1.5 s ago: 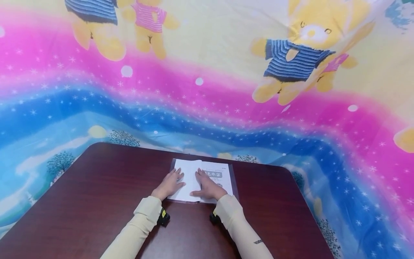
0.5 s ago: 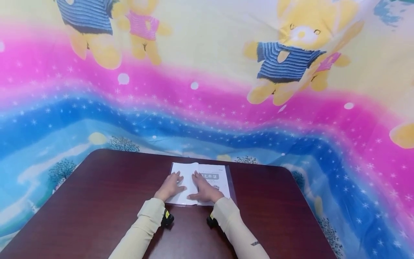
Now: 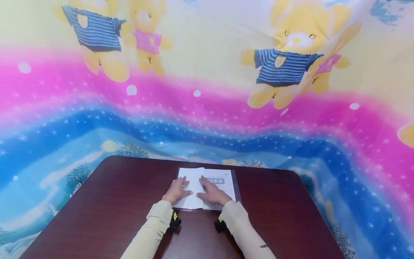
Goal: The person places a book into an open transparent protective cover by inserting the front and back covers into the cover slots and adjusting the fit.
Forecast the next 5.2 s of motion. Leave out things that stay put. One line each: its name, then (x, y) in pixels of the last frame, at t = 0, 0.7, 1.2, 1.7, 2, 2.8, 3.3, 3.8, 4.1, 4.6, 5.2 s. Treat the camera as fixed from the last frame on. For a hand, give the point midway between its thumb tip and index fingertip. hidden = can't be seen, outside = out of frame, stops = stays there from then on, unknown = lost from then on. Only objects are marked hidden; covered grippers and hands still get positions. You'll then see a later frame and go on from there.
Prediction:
left hand: (192, 187) (192, 189) (192, 190) (192, 189) (192, 189) (192, 188) (192, 188) (193, 189) (192, 189) (190, 181) (191, 176)
right hand: (200, 186) (226, 194) (230, 194) (232, 192) (230, 190) (230, 189) (230, 177) (226, 173) (224, 171) (216, 168) (212, 167)

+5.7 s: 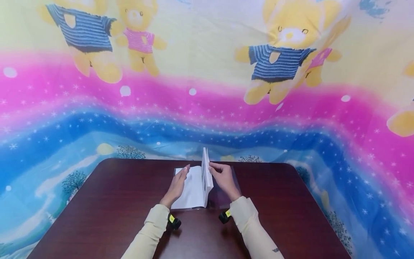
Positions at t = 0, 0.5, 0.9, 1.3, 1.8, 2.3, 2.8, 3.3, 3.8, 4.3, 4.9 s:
left hand: (190, 167) (180, 166) (178, 167) (180, 172) (180, 177) (186, 174) (198, 169) (202, 167) (209, 173) (211, 180) (208, 180)
right hand: (210, 166) (209, 170) (209, 171) (212, 171) (214, 173) (214, 173) (214, 171) (217, 172) (224, 183) (228, 195) unknown

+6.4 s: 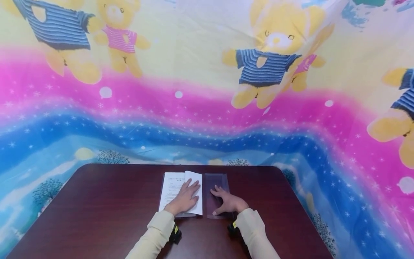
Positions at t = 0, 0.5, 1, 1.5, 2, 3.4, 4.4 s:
left hand: (201, 191) (202, 193) (204, 193) (205, 194) (206, 195) (208, 195) (206, 191)

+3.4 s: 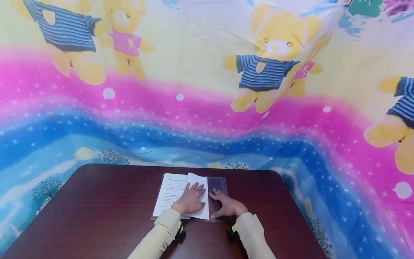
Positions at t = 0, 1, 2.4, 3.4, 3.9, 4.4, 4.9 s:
green paperback book: (184, 196) (185, 197) (185, 198) (186, 198) (187, 199) (189, 200) (191, 200)

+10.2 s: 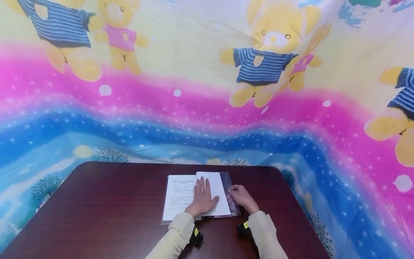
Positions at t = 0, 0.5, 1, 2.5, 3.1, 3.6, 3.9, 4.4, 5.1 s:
green paperback book: (195, 196) (194, 196) (194, 194) (185, 195) (182, 195) stops
transparent plastic book cover: (213, 196) (213, 194) (210, 191) (186, 193) (181, 195) (181, 198) stops
left hand: (214, 188) (211, 185) (205, 184) (182, 179) (168, 193) (168, 200) (168, 200) (171, 202) (175, 200)
right hand: (231, 190) (227, 186) (224, 181) (193, 182) (197, 183) (201, 184) (200, 185) (198, 184) (196, 188)

